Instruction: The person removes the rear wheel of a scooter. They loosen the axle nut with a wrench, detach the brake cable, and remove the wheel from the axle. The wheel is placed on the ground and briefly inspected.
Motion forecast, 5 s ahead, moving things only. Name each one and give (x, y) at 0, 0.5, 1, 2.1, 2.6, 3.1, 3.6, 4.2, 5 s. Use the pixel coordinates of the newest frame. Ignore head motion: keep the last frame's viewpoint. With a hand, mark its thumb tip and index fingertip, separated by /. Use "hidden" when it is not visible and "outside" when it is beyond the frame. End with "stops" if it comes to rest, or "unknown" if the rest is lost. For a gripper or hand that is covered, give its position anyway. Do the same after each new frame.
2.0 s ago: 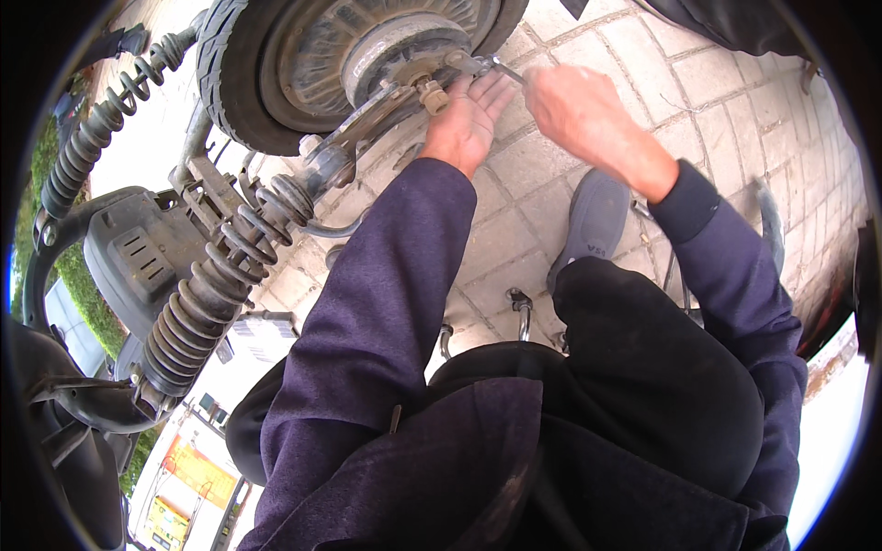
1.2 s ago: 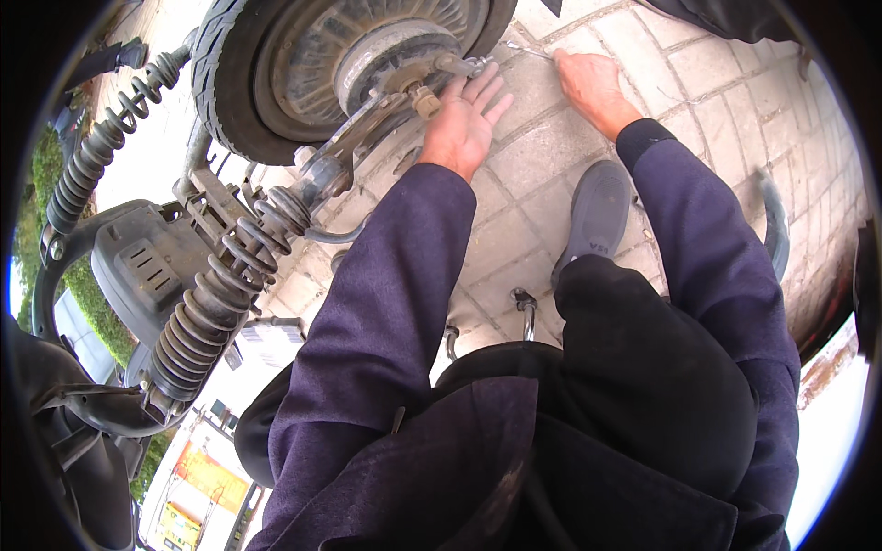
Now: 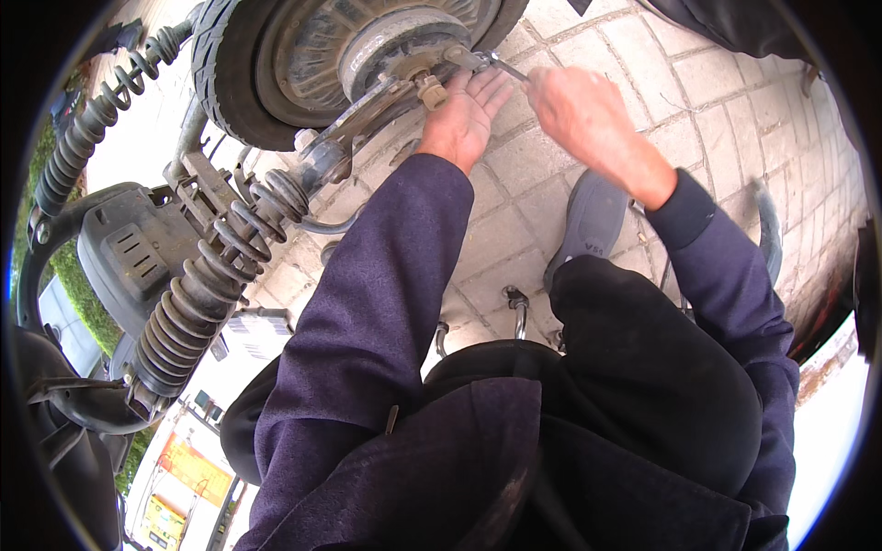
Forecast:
silver open-end wrench: (514, 72) (557, 49) (535, 60) (511, 78) (559, 65) (522, 53) (514, 56) (518, 121) (549, 123)
right hand: (534, 94)/(550, 96) (575, 74)/(585, 78) (565, 64)/(577, 67) (536, 107)/(538, 104) (588, 84)/(598, 92) (542, 47)/(557, 45) (535, 53)/(549, 51) (541, 124)/(550, 124) (485, 49)/(484, 65)

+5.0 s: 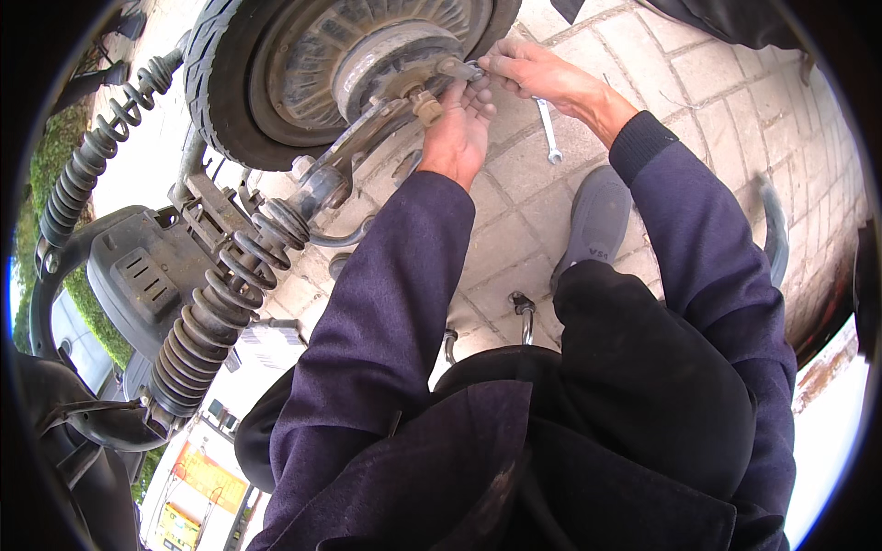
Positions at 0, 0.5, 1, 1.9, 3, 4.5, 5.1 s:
right hand: (479, 58)/(480, 73) (485, 53)/(482, 66) (488, 57)/(486, 66) (482, 61)/(481, 65) (482, 62)/(484, 67) (484, 54)/(487, 63) (493, 50)/(487, 56)

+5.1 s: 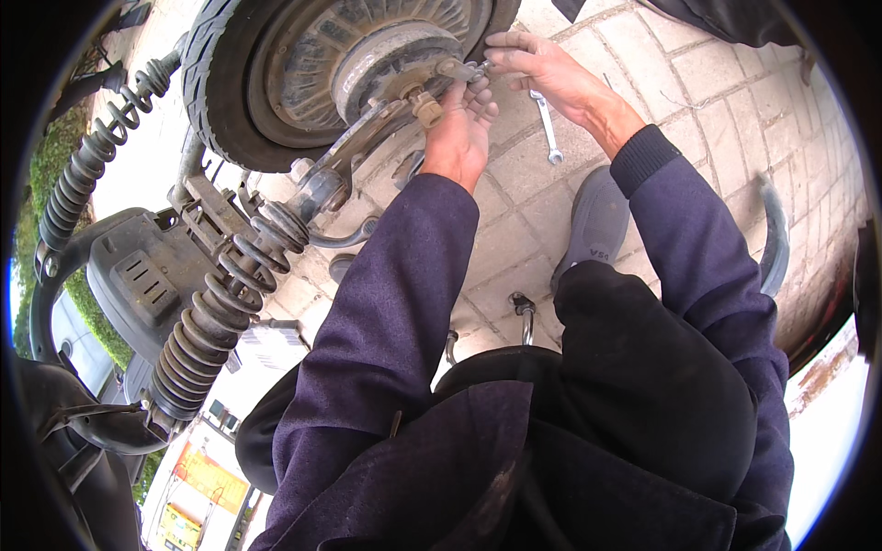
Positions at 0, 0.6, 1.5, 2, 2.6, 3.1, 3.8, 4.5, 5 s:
right hand: (493, 50)/(487, 56) (489, 60)/(489, 68) (490, 54)/(492, 63) (487, 56)/(491, 63) (487, 55)/(492, 66) (484, 58)/(485, 67) (485, 55)/(490, 68) (484, 55)/(488, 78) (481, 61)/(482, 74)

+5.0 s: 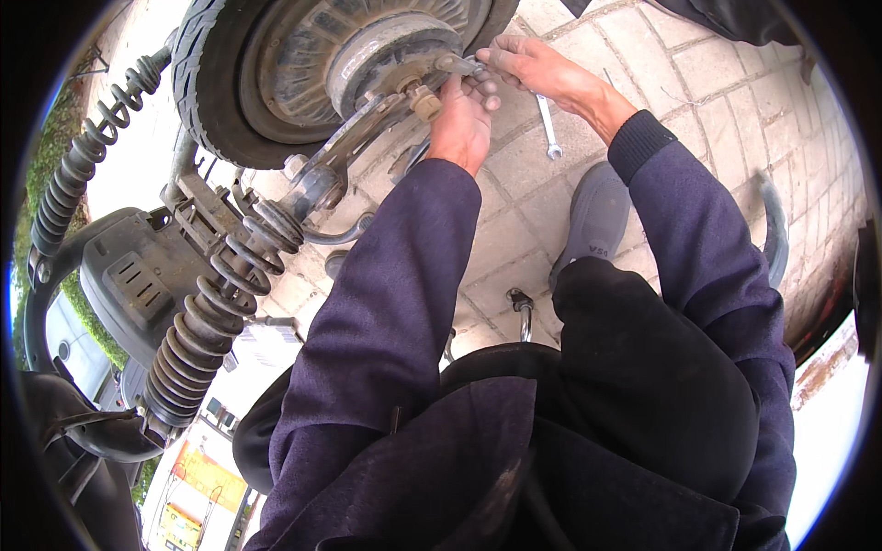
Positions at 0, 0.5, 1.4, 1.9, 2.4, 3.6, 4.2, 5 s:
left hand: (456, 62)/(474, 63) (452, 68)/(467, 70) (450, 69)/(464, 71) (453, 68)/(465, 72) (450, 68)/(466, 71) (440, 81)/(443, 86) (431, 91)/(441, 95) (494, 117)/(497, 132)
right hand: (479, 55)/(480, 67) (473, 61)/(474, 80) (480, 56)/(477, 72) (478, 63)/(482, 89) (499, 64)/(491, 62) (470, 84)/(473, 61) (471, 82)/(467, 60) (473, 102)/(479, 99)

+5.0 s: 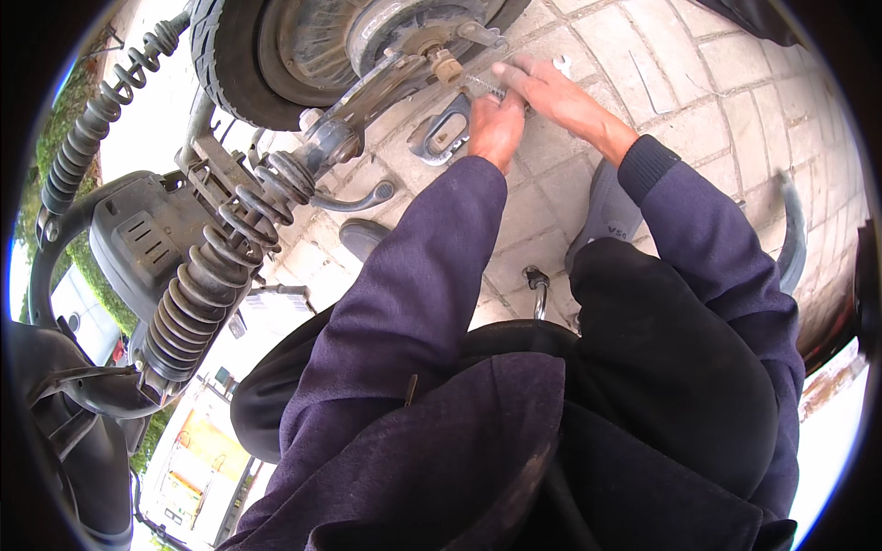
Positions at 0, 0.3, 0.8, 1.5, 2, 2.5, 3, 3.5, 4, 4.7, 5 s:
thin brake cable: (430, 96) (425, 97) (415, 100) (402, 103) (408, 98) (413, 112) (418, 88) (427, 78) (430, 76) (407, 113) (378, 127)
left hand: (516, 90)/(519, 106) (551, 119)/(545, 119) (418, 127)/(388, 108) (397, 110)/(389, 111) (400, 110)/(404, 115) (407, 127)/(413, 141) (428, 110)/(400, 91) (418, 92)/(406, 93) (415, 94)/(406, 95) (403, 120)/(407, 124) (376, 135)/(381, 144)
right hand: (495, 73)/(502, 72) (482, 81)/(476, 70) (504, 78)/(472, 58) (462, 73)/(452, 75) (456, 75)/(459, 85) (456, 78)/(450, 65) (486, 74)/(467, 58) (479, 76)/(479, 66) (493, 47)/(490, 37) (458, 55)/(449, 57) (463, 65)/(453, 71)

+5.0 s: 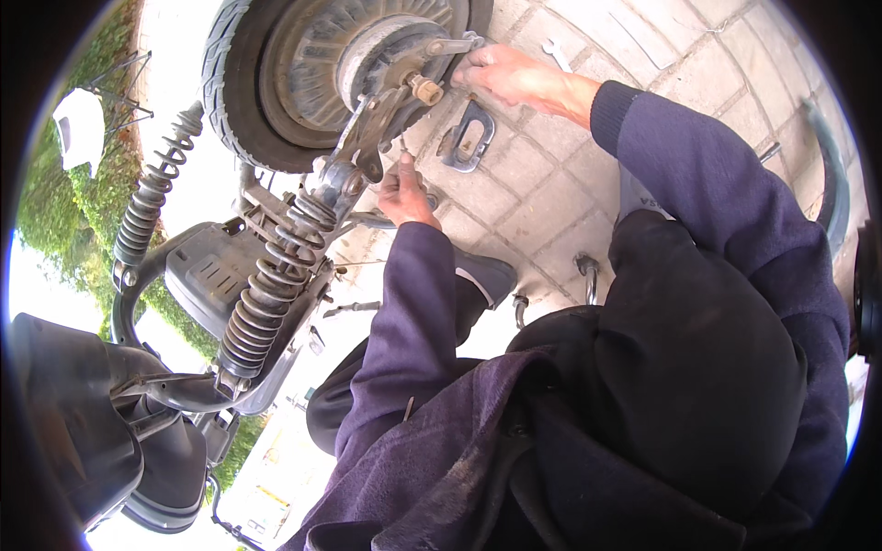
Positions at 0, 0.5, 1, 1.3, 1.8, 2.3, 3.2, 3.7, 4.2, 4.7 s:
scooter wheel with hub motor: (347, 59) (347, 59) (347, 59) (347, 59) (347, 59) (363, 14) (295, 47) (313, 54) outside outside
thin brake cable: (405, 149) (416, 176) (489, 198) hidden hidden hidden hidden hidden hidden hidden
left hand: (405, 156)/(412, 163) (415, 183)/(426, 194) (496, 194)/(484, 189) (361, 186)/(377, 167) (352, 159)/(360, 137) (346, 172)/(366, 139) (409, 121)/(402, 101) (429, 98)/(431, 83) (402, 105)/(409, 77) (435, 120)/(463, 100)
right hand: (458, 76)/(454, 83) (499, 75)/(498, 81) (565, 68)/(567, 35) outside outside outside (545, 137)/(509, 91) (259, 34)/(255, 20) unknown

